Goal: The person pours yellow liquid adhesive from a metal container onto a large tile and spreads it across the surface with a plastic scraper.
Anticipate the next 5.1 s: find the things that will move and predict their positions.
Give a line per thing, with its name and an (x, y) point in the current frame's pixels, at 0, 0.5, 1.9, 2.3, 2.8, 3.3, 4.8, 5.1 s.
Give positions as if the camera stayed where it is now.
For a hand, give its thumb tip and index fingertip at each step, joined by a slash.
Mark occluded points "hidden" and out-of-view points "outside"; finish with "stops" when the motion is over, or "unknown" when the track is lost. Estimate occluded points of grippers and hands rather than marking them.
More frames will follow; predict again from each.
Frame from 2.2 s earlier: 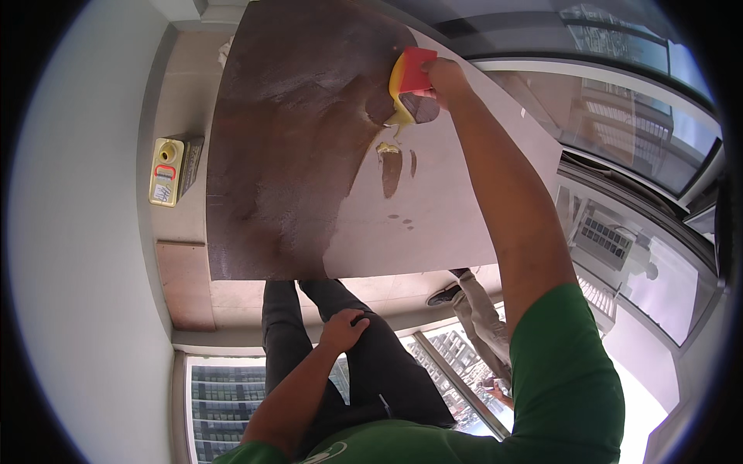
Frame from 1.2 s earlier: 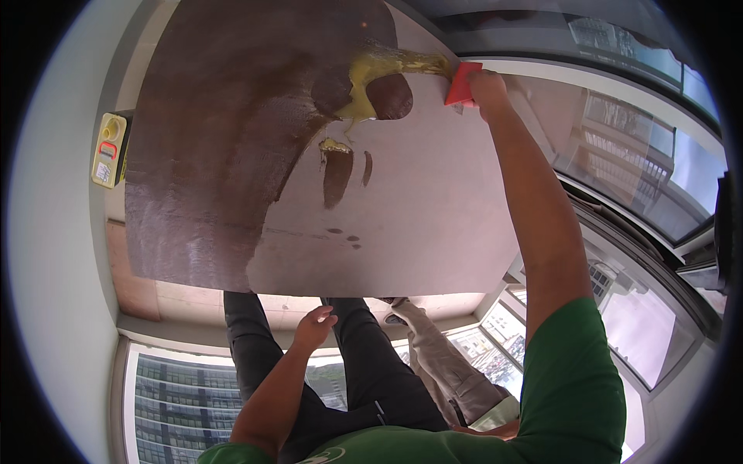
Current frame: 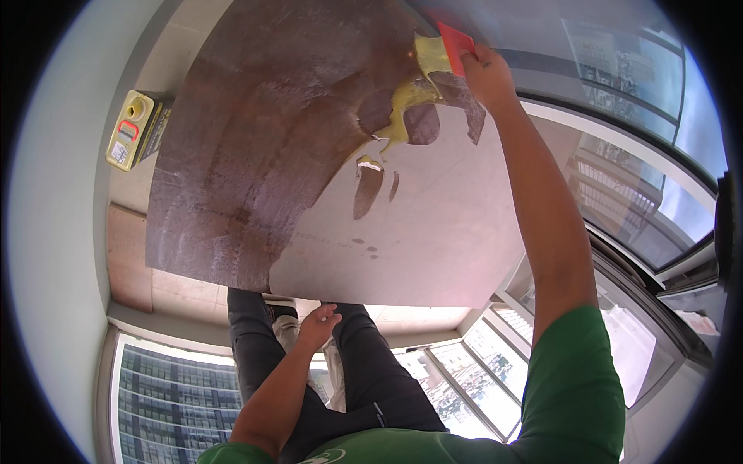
red plastic scraper: (455, 48) (469, 86) (479, 95) (463, 66) (472, 101) (445, 117) (472, 123) (483, 127)
right hand: (466, 53)/(464, 50) (474, 96)/(472, 87) (483, 89)/(478, 87) (472, 63)/(467, 61) (483, 113)/(480, 99) (465, 123)/(460, 114) (479, 139)/(477, 132) (489, 124)/(484, 123)

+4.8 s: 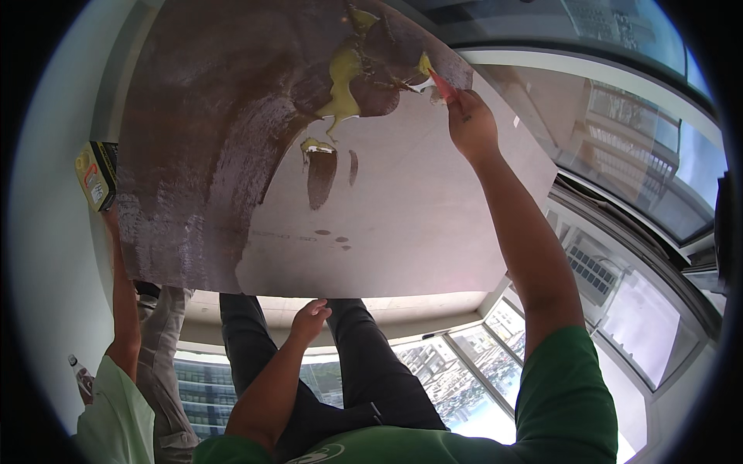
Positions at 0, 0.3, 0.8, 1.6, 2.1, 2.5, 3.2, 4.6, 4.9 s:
red plastic scraper: (440, 84) (459, 88) (413, 31) (293, 119) (245, 196) (297, 172) (242, 293) (372, 71) (320, 144)
left hand: (329, 310)/(325, 302) (331, 310)/(327, 300) (333, 308)/(330, 298) (309, 295)/(307, 284) (306, 305)/(298, 289) (316, 307)/(308, 289) (324, 309)/(314, 290) (361, 306)/(350, 286) (360, 296)/(345, 276)
right hand: (451, 100)/(449, 93) (465, 83)/(461, 84) (411, 26)/(412, 22) (311, 128)/(307, 123) (269, 216)/(259, 199) (308, 189)/(306, 173) (260, 297)/(256, 290) (388, 77)/(374, 63) (336, 152)/(324, 138)

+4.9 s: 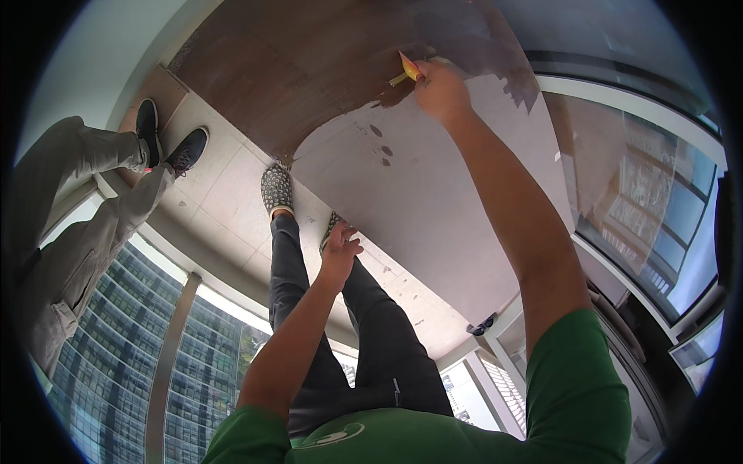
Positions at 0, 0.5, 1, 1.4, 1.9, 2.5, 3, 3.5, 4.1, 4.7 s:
red plastic scraper: (411, 67) (295, 137) (427, 142) (479, 121) (430, 101) (320, 226) (518, 81) (520, 77) (359, 157) (449, 186)
left hand: (359, 245)/(350, 222) (351, 264)/(341, 241) (337, 284)/(328, 260) (358, 278)/(349, 256) (379, 261)/(368, 235) (378, 275)/(368, 252) (380, 285)/(372, 266) (395, 287)/(387, 269) (404, 279)/(395, 253) (399, 298)/(387, 273)
right hand: (421, 77)/(415, 66) (317, 156)/(307, 137) (443, 149)/(430, 137) (485, 140)/(486, 122) (433, 115)/(431, 104) (337, 232)/(333, 225) (523, 90)/(521, 80) (525, 84)/(522, 77) (381, 177)/(372, 162) (464, 191)/(454, 182)

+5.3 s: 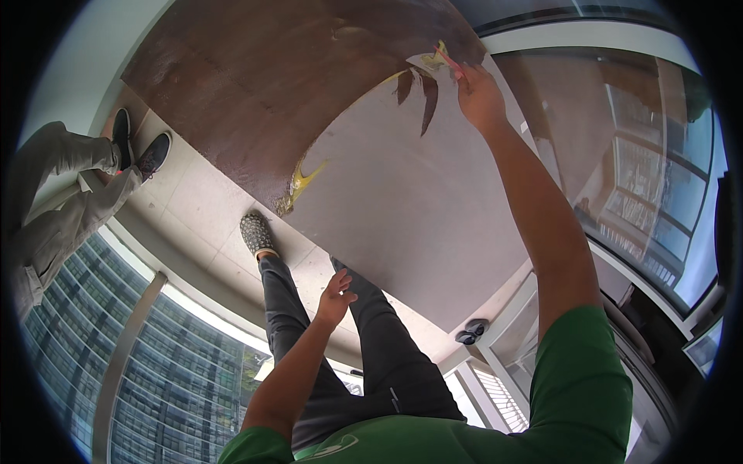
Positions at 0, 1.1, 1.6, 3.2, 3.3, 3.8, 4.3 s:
red plastic scraper: (450, 63) (466, 84) (420, 86) (384, 96) (375, 105) (331, 250) (365, 113)
left hand: (354, 296)/(344, 271) (355, 297)/(348, 271) (347, 291)/(338, 265) (338, 301)/(333, 282) (337, 301)/(333, 282) (343, 310)/(337, 288) (345, 323)/(344, 302)
right hand: (458, 79)/(457, 68) (474, 102)/(472, 81) (426, 98)/(424, 85) (400, 109)/(393, 99) (391, 123)/(382, 108) (349, 262)/(341, 250) (374, 138)/(369, 121)

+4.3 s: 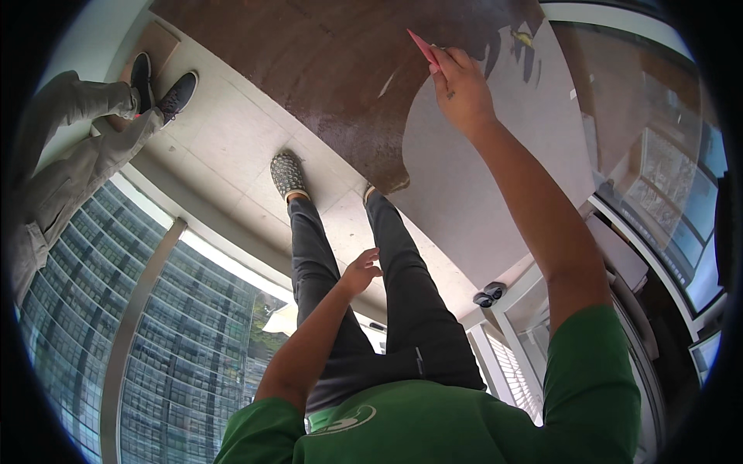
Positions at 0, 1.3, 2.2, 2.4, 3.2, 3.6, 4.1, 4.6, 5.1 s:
red plastic scraper: (425, 50) (419, 120) (504, 37) (520, 20) (472, 43) (379, 138) (393, 158) (392, 198) (479, 87)
left hand: (378, 271)/(377, 249) (354, 274)/(352, 249) (341, 279)/(334, 254) (343, 277)/(335, 253) (345, 276)/(338, 254) (346, 277)/(339, 254) (338, 284)/(332, 261) (335, 284)/(329, 261) (350, 283)/(344, 265)
right hand: (433, 75)/(428, 58) (432, 127)/(426, 124) (514, 46)/(508, 41) (526, 30)/(522, 24) (484, 58)/(480, 54) (394, 158)/(389, 142) (410, 174)/(407, 155) (402, 206)/(402, 199) (484, 106)/(484, 86)

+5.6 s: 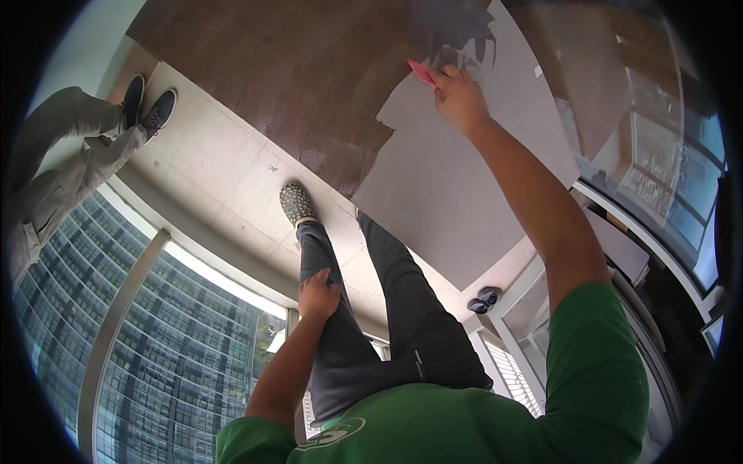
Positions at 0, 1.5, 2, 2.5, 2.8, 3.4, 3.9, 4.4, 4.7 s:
red plastic scraper: (423, 74) (324, 224) (292, 137) (385, 256) (464, 288) (508, 310) (487, 304) (481, 316) (488, 311)
left hand: (332, 286)/(328, 271) (325, 285)/(321, 268) (315, 289)/(310, 272) (276, 291)/(269, 276) (282, 299)/(275, 291) (436, 406)/(426, 395) unknown
right hand: (438, 91)/(433, 74) (338, 238)/(337, 216) (285, 162)/(294, 148) (389, 263)/(394, 261) (470, 294)/(469, 290) (509, 310)/(506, 308) (491, 308)/(489, 305) (483, 315)/(481, 314) (489, 315)/(484, 314)

